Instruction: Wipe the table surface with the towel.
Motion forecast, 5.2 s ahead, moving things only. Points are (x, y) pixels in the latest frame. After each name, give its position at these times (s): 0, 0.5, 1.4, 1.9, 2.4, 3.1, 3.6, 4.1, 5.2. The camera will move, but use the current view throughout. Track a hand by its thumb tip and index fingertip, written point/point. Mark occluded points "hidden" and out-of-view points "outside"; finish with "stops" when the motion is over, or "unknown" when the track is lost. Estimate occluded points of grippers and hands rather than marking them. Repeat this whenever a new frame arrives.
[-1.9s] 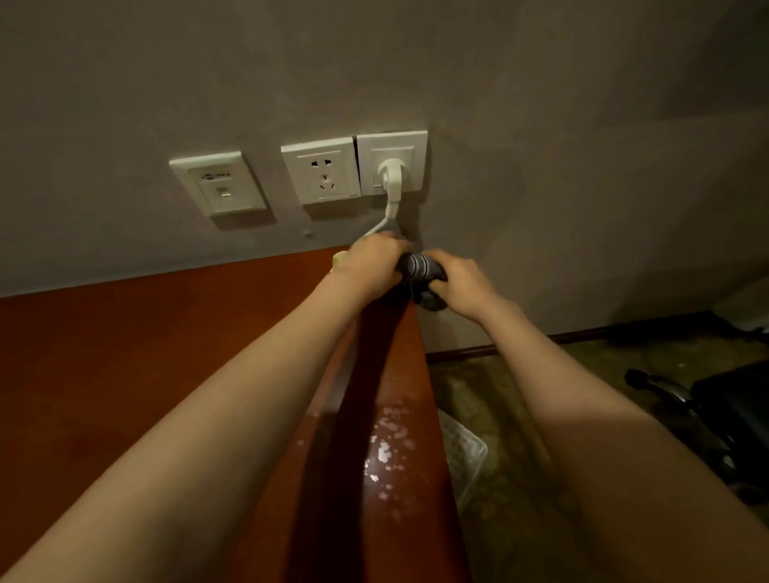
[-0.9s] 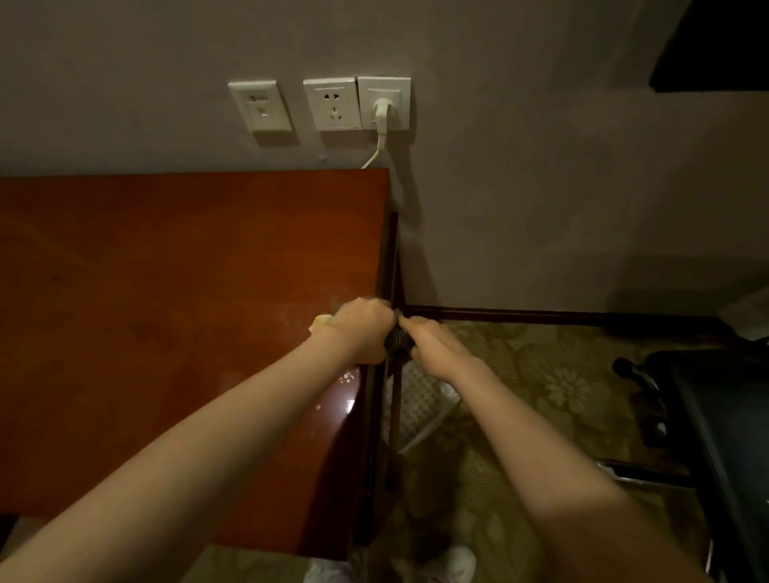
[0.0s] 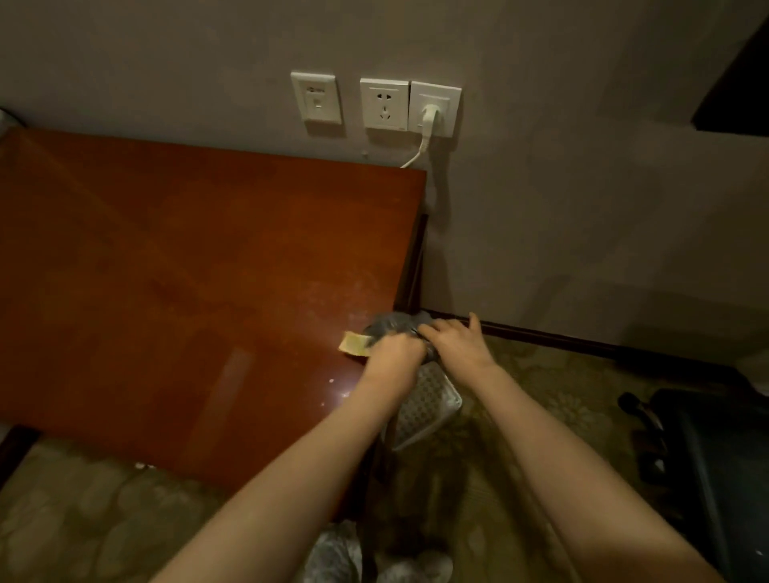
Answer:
grey striped towel: (399, 328) (388, 291) (403, 318) (440, 301) (421, 359) (425, 343) (448, 353) (398, 335) (446, 340)
left hand: (412, 352)/(418, 343) (370, 314)/(382, 290) (410, 355)/(404, 344) (435, 327)/(426, 306) (419, 386)/(407, 359) (429, 355)/(418, 348) (430, 370)/(436, 366) (415, 406)/(413, 397) (422, 389)/(431, 394)
right hand: (437, 342)/(418, 322) (408, 292)/(389, 260) (432, 326)/(412, 310) (458, 293)/(438, 276) (440, 372)/(432, 360) (426, 320)/(427, 304) (465, 324)/(443, 338) (415, 360)/(404, 324) (466, 341)/(432, 325)

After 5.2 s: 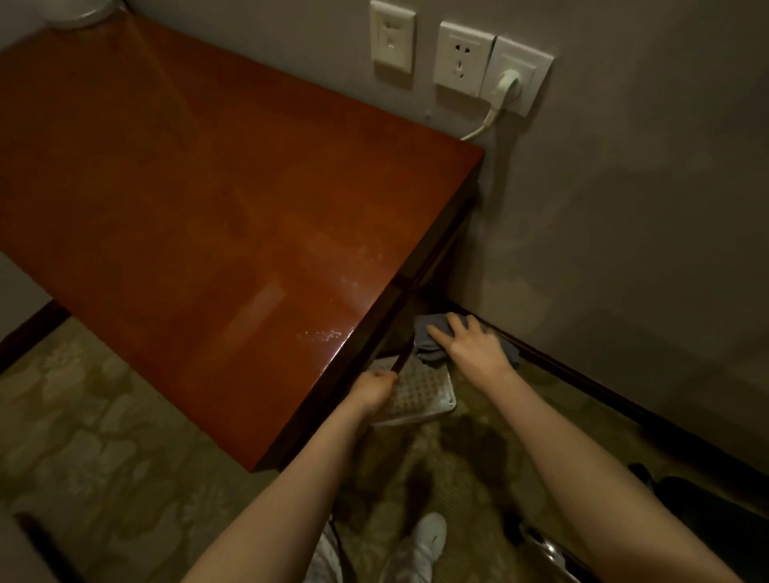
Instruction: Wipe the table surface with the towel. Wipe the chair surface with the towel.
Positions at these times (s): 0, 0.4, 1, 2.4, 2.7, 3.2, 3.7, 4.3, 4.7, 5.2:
grey striped towel: (439, 337) (467, 324) (535, 415) outside outside outside outside hidden hidden hidden
black swivel chair: (711, 523) (711, 523) (711, 523) (711, 523) (711, 523) (711, 523) (711, 523) outside outside outside
left hand: (392, 377)/(397, 385) (461, 323)/(445, 329) (572, 377)/(576, 350) outside outside outside outside unknown
right hand: (458, 345)/(429, 316) (484, 364)/(470, 302) (557, 383)/(582, 377) outside outside outside outside unknown

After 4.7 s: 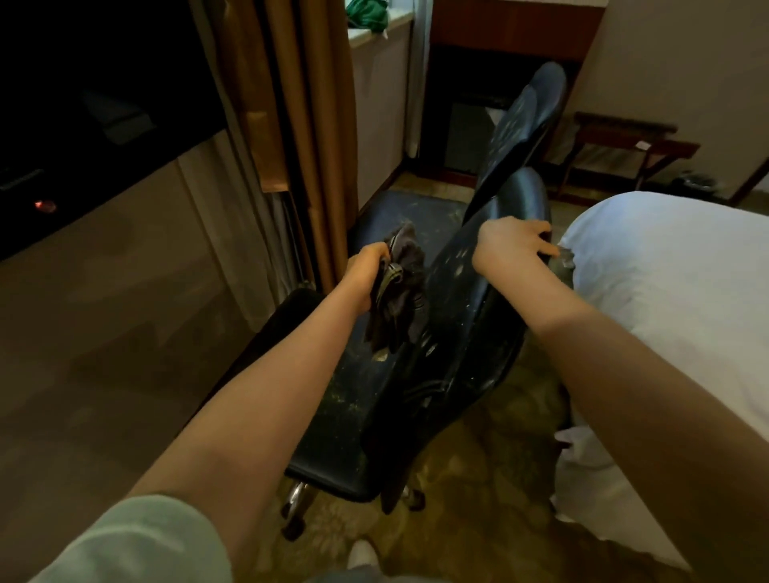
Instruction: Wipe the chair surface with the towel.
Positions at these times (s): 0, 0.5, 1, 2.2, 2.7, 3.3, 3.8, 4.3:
grey striped towel: (398, 292) (437, 254) (425, 248) (365, 190) (332, 172) (315, 115) (353, 110) (366, 118)
black swivel chair: (415, 367) (424, 353) (435, 321) (408, 246) (402, 225) (387, 221) (393, 226) (406, 233)
left hand: (387, 263)/(380, 265) (428, 233)/(423, 235) (403, 232)/(409, 223) (344, 168)/(335, 173) (310, 146)/(299, 161) (308, 104)/(305, 116) (357, 116)/(368, 117) (374, 114)/(365, 121)
right hand: (496, 263)/(511, 235) (512, 232)/(512, 220) (500, 191)/(494, 186) (405, 131)/(387, 119) (378, 93)/(367, 101) (341, 108)/(331, 102) (346, 101)/(335, 91) (392, 113)/(388, 115)

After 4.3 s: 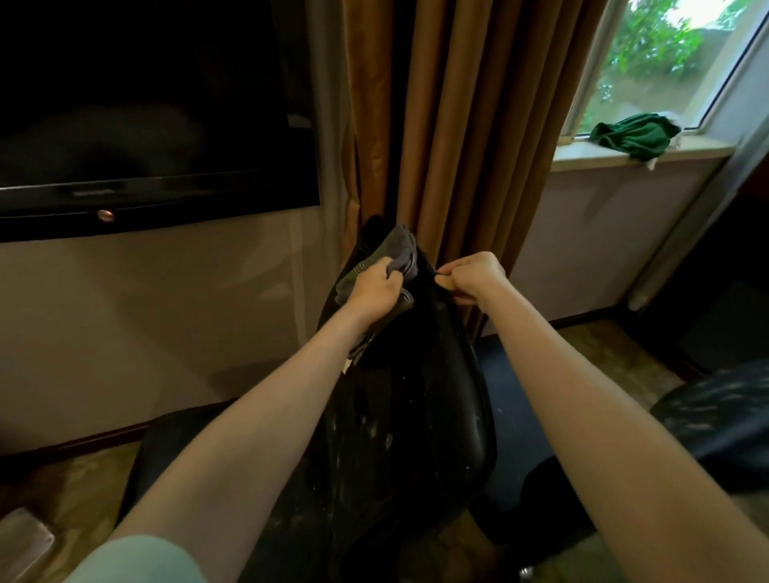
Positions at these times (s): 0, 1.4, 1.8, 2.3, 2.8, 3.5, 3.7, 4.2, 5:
grey striped towel: (390, 267) (427, 310) (440, 341) (442, 364) (446, 388) (370, 536) (328, 482) (432, 345) (372, 432)
black swivel chair: (367, 433) (369, 521) (369, 528) (359, 539) (368, 549) outside (356, 579) (365, 542) outside
left hand: (397, 269)/(398, 268) (430, 324)/(425, 321) (437, 356)/(444, 363) (436, 384)/(446, 392) (443, 413)/(451, 412) (363, 446)/(393, 476) (295, 386)/(318, 414) (427, 346)/(429, 365) (373, 457)/(375, 458)
right hand: (437, 277)/(439, 275) (469, 391)/(483, 316) (464, 374)/(485, 313) (460, 374)/(474, 313) (479, 382)/(478, 315) (471, 372)/(466, 314) (470, 371)/(463, 313) stops

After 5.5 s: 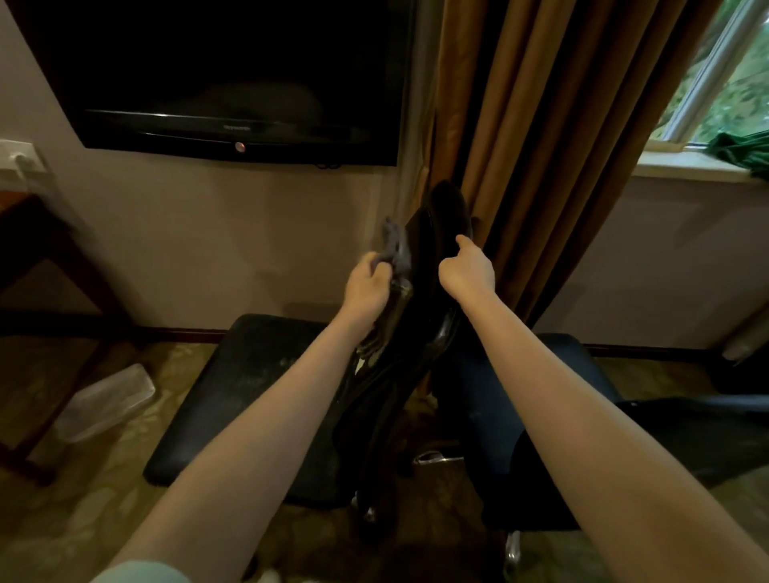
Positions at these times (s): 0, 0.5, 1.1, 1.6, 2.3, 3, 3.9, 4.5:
grey striped towel: (390, 288) (385, 287) (402, 255) (399, 287) (430, 209) (418, 325) (400, 228) (416, 289)
black swivel chair: (348, 391) (342, 363) (341, 342) (342, 353) (368, 330) (339, 358) (362, 357) (360, 346)
left hand: (384, 265)/(396, 264) (396, 302)/(394, 300) (422, 270)/(419, 276) (385, 276)/(399, 279) (443, 221)/(441, 226) (420, 309)/(427, 320) (374, 210)/(379, 211) (439, 270)/(430, 250)
right hand: (451, 267)/(461, 231) (453, 274)/(467, 233) (461, 260)/(473, 219) (463, 252)/(477, 215) (478, 255)/(489, 235) (468, 234)/(459, 213) (440, 217)/(425, 212) (450, 256)/(457, 211)

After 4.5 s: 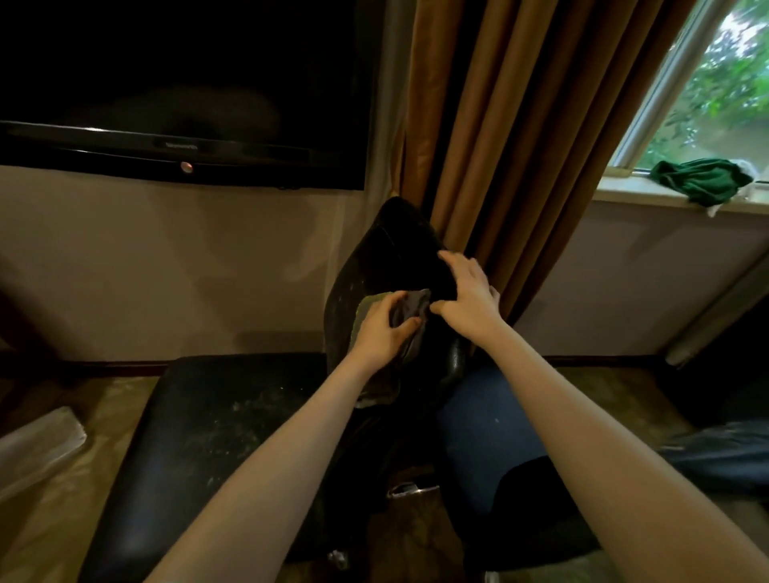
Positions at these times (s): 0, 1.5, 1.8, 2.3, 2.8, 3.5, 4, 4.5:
grey striped towel: (394, 337) (380, 305) (387, 306) (383, 408) (402, 333) (361, 387) (375, 332) (374, 356)
black swivel chair: (336, 421) (346, 407) (357, 388) (316, 412) (342, 421) (319, 451) (346, 400) (338, 422)
left hand: (419, 316)/(407, 291) (385, 256)/(386, 236) (408, 271)/(405, 259) (395, 378)/(409, 360) (423, 301)/(425, 283) (353, 335)/(365, 325) (403, 288)/(410, 281) (405, 342)/(415, 339)
right hand: (432, 302)/(436, 252) (433, 292)/(452, 270) (438, 295)/(458, 277) (455, 274)/(456, 266) (471, 298)/(467, 293) (462, 282)/(462, 260) (455, 298)/(450, 280) (459, 290)/(451, 284)

